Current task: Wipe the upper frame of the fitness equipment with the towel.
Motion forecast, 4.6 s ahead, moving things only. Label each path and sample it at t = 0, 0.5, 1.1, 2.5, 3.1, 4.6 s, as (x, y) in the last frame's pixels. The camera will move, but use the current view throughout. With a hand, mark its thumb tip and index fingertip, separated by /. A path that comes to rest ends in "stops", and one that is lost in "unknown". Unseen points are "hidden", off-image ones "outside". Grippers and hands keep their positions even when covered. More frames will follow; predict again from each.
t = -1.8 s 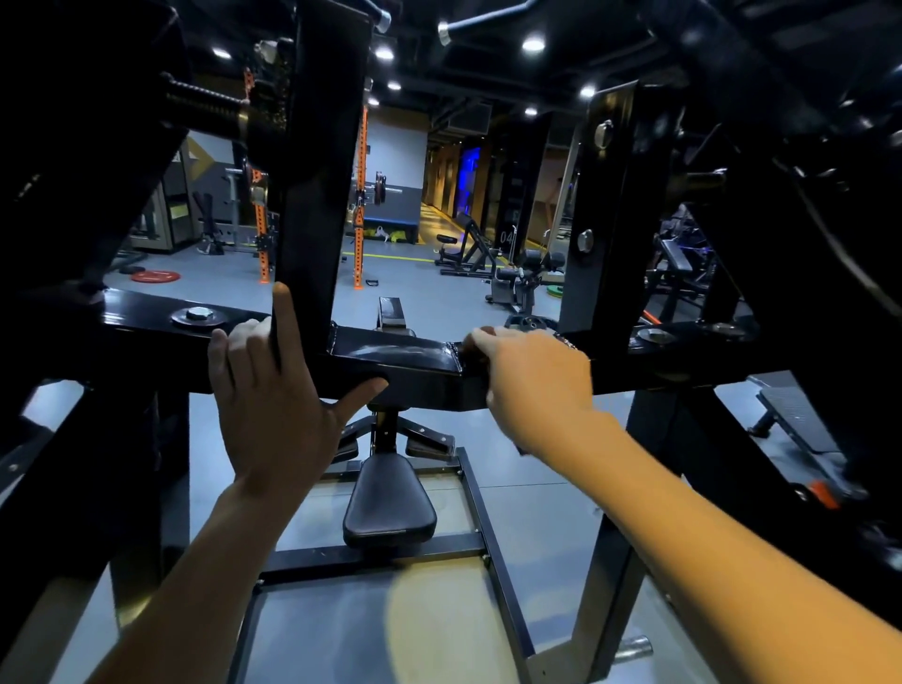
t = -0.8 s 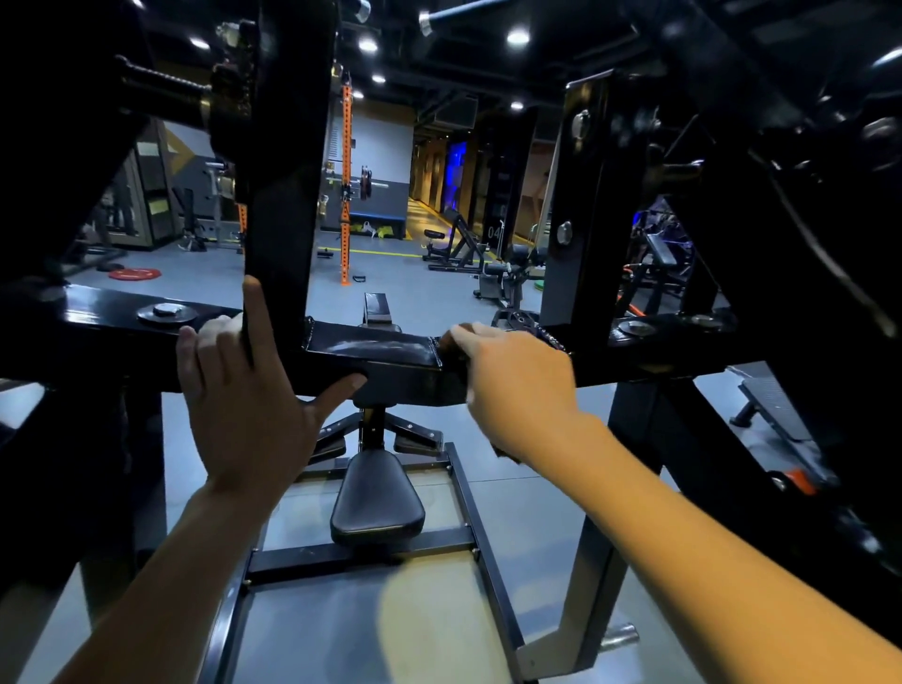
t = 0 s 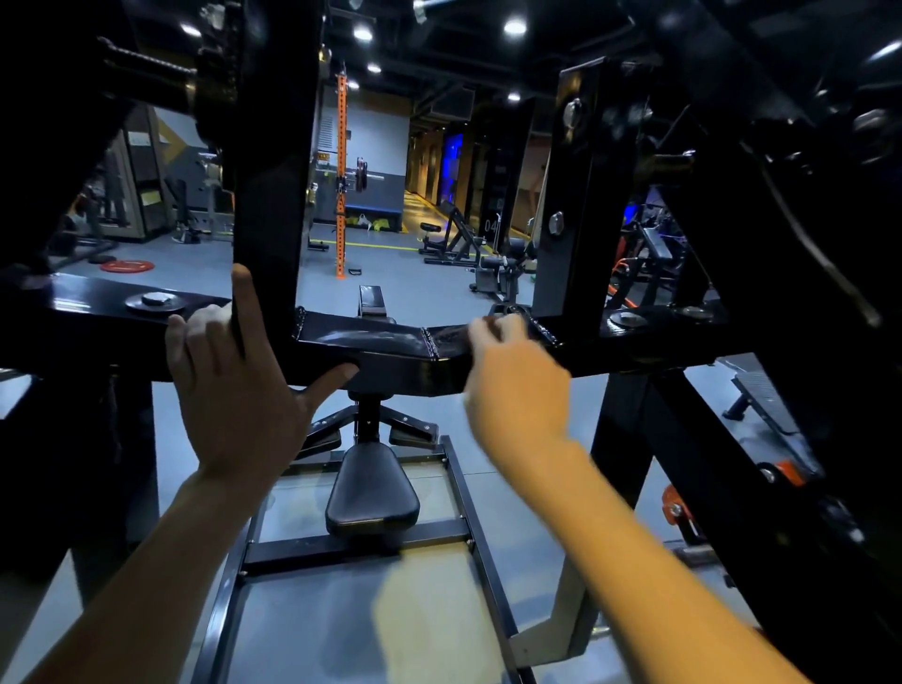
brown towel: (493, 329) (460, 323) (487, 371) (388, 364) (432, 361) (371, 385)
right hand: (489, 367)/(485, 314) (449, 357)/(451, 335) (490, 337)/(467, 323) (389, 329)/(358, 311) (424, 332)/(394, 309) (350, 328)/(300, 316)

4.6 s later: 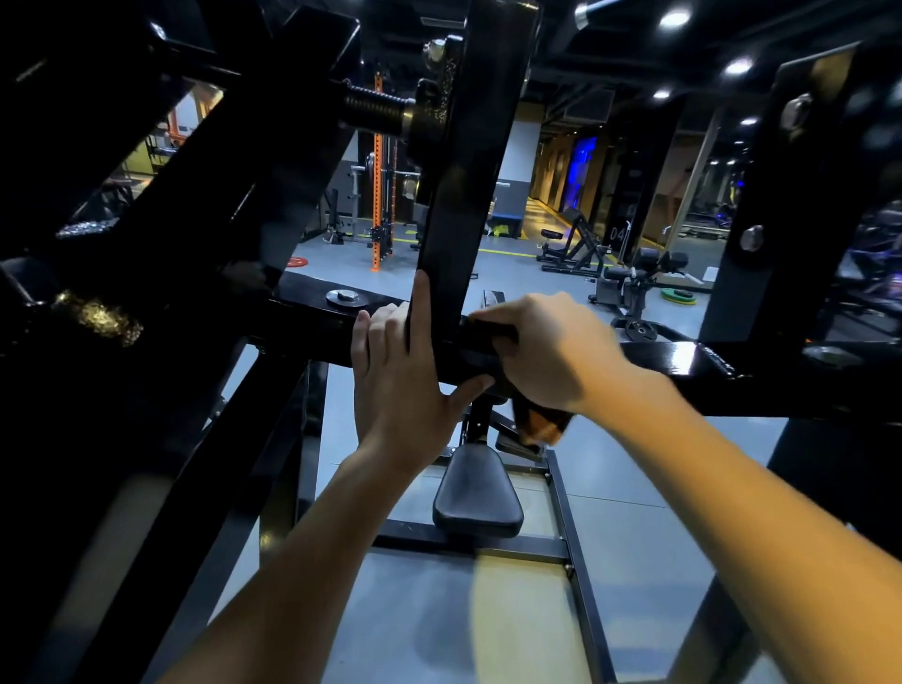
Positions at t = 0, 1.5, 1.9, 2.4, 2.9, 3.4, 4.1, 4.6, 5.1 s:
brown towel: (524, 395) (589, 408) (508, 353) (627, 409) (632, 503) (582, 503) (592, 284) (502, 345) (485, 365)
left hand: (490, 369)/(409, 278) (490, 369)/(410, 279) (487, 368)/(408, 279) (486, 388)/(425, 300) (558, 462)/(572, 494) (591, 482)/(596, 494) (455, 330)/(421, 300) (421, 313)/(419, 297) (419, 315)/(414, 299)
right hand: (510, 336)/(464, 321) (570, 355)/(538, 334) (541, 350)/(511, 337) (641, 377)/(613, 358) (644, 466)/(600, 460) (651, 504)/(669, 434) (592, 325)/(609, 272) (479, 292)/(475, 322) (479, 303)/(468, 317)

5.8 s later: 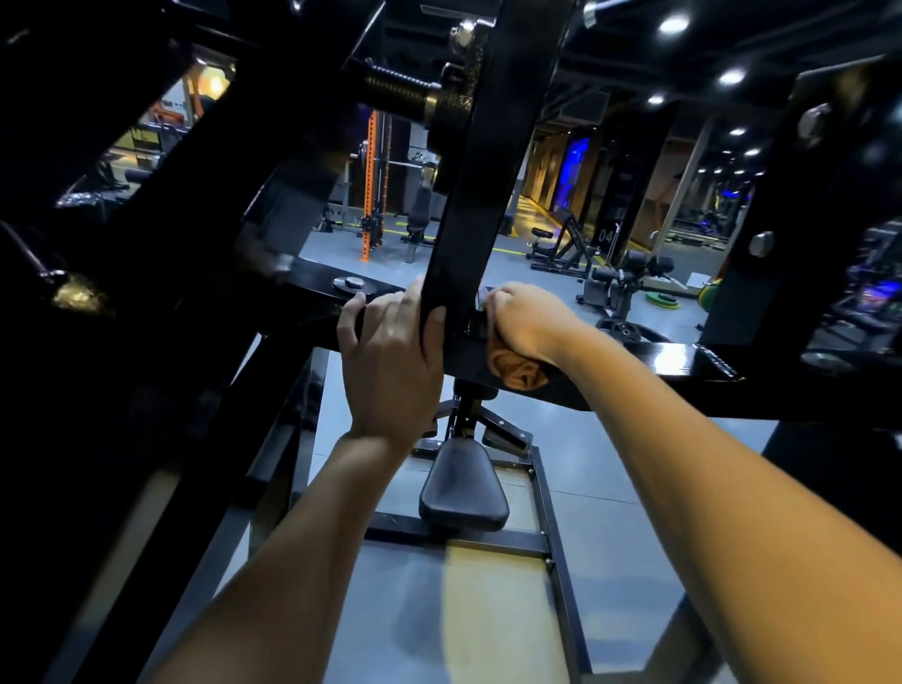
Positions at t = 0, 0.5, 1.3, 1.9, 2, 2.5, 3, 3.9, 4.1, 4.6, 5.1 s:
brown towel: (513, 361) (489, 360) (681, 408) (660, 388) (672, 417) (678, 444) (691, 585) (686, 607) (685, 594) (652, 573) (636, 546)
left hand: (429, 303)/(418, 283) (432, 303)/(418, 280) (431, 303)/(413, 286) (430, 304)/(410, 285) (432, 304)/(414, 286) (433, 326)/(409, 289) (655, 544)/(654, 565) (627, 544)/(626, 531) (614, 528)/(608, 548) (618, 518)/(627, 521) (636, 547)/(617, 506)
right hand: (513, 310)/(502, 318) (492, 301)/(480, 308) (672, 350)/(645, 350) (650, 347)/(644, 362) (668, 361)/(655, 352) (682, 383)/(677, 355) (717, 551)/(709, 495) (763, 499)/(735, 485) (765, 498)/(759, 490) (751, 544)/(733, 516) (694, 546)/(682, 510)

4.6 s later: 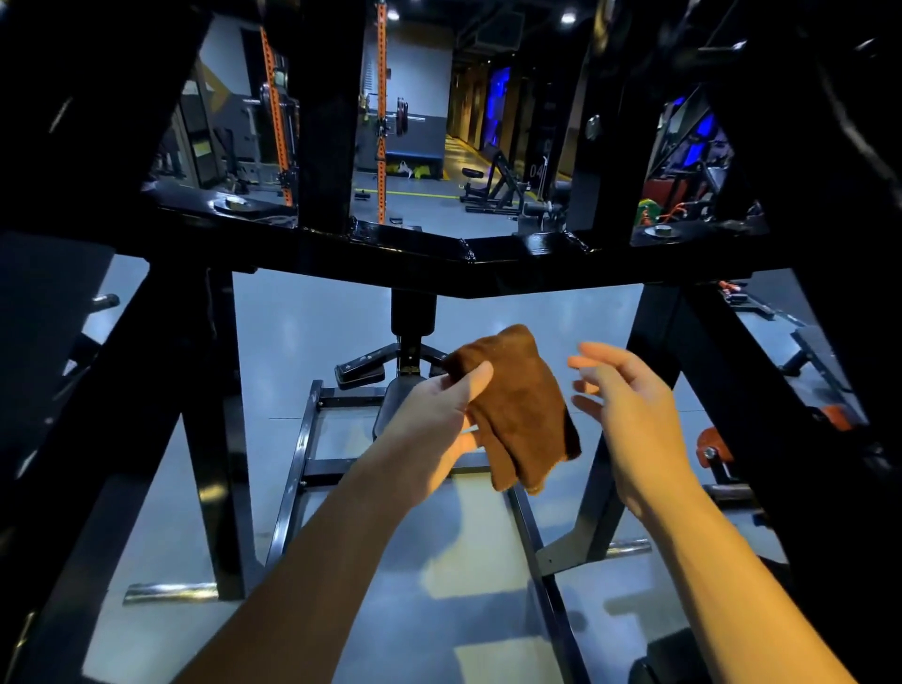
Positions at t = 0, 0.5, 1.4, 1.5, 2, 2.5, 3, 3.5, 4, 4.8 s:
brown towel: (517, 405) (504, 387) (552, 355) (566, 354) (554, 410) (516, 403) (501, 382) (534, 360) (497, 401) (480, 396)
left hand: (487, 367)/(499, 373) (502, 387)/(493, 364) (461, 374)/(476, 385) (487, 367)/(494, 359) (552, 303)/(562, 317) (500, 311)/(512, 308) (443, 312)/(434, 311) (465, 310)/(472, 328) (498, 297)/(502, 345) (495, 301)/(490, 320)
right hand: (584, 367)/(572, 350) (539, 373)/(537, 354) (618, 284)/(582, 311) (610, 273)/(573, 301) (655, 346)/(574, 363) (565, 385)/(535, 408) (548, 359)/(553, 318) (583, 288)/(565, 298) (473, 348)/(466, 329) (469, 317)/(468, 345)

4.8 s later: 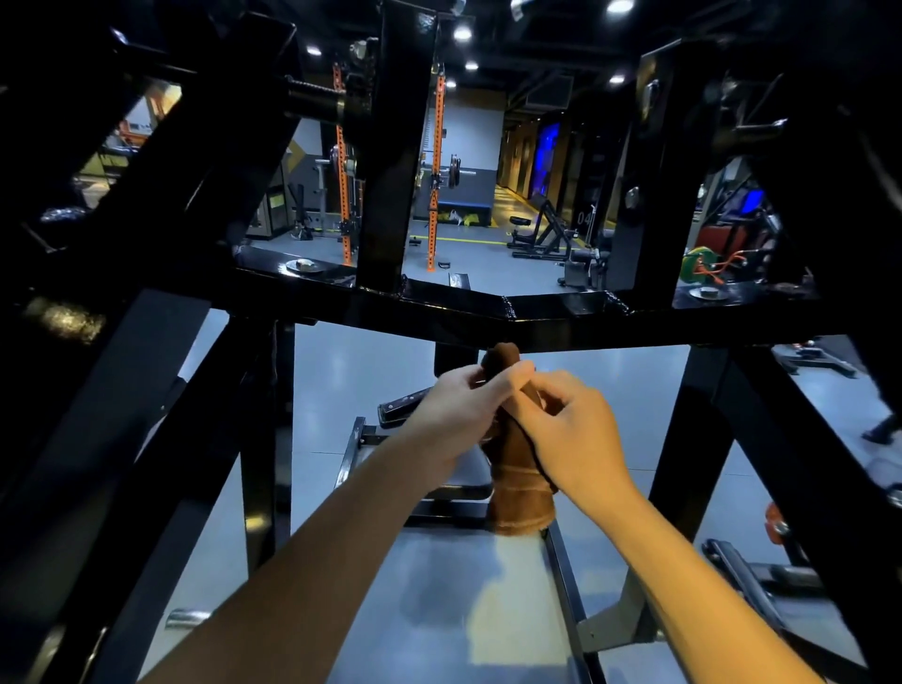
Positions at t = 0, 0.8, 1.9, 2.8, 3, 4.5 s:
brown towel: (516, 454) (539, 336) (454, 338) (489, 327) (519, 331) (578, 329)
left hand: (533, 362)/(529, 379) (353, 273)/(354, 285) (352, 281)/(353, 275) (347, 282)/(352, 278) (348, 281)/(354, 280) (360, 292)/(351, 279)
right hand: (507, 377)/(506, 403) (508, 277)/(538, 272) (463, 280)/(471, 301) (473, 361)/(483, 279) (495, 368)/(518, 287) (573, 359)/(588, 294)

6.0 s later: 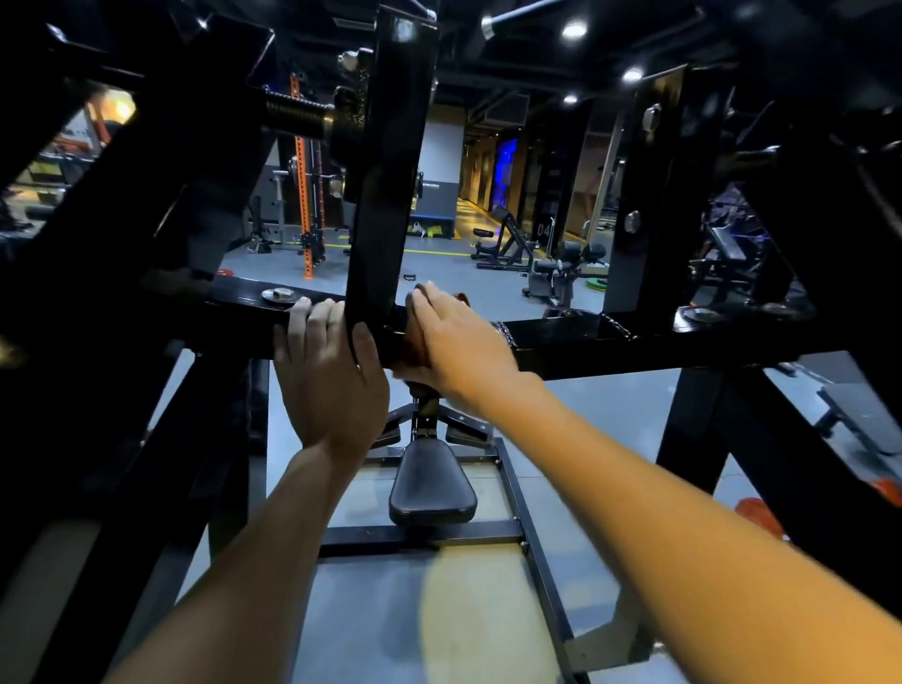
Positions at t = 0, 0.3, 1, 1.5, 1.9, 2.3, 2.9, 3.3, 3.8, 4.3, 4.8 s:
brown towel: (414, 338) (562, 346) outside outside outside hidden hidden hidden hidden outside outside
left hand: (352, 325)/(336, 309) (373, 357)/(345, 316) outside outside outside unknown
right hand: (393, 371)/(420, 286) (569, 373)/(560, 298) outside/(770, 653) outside unknown

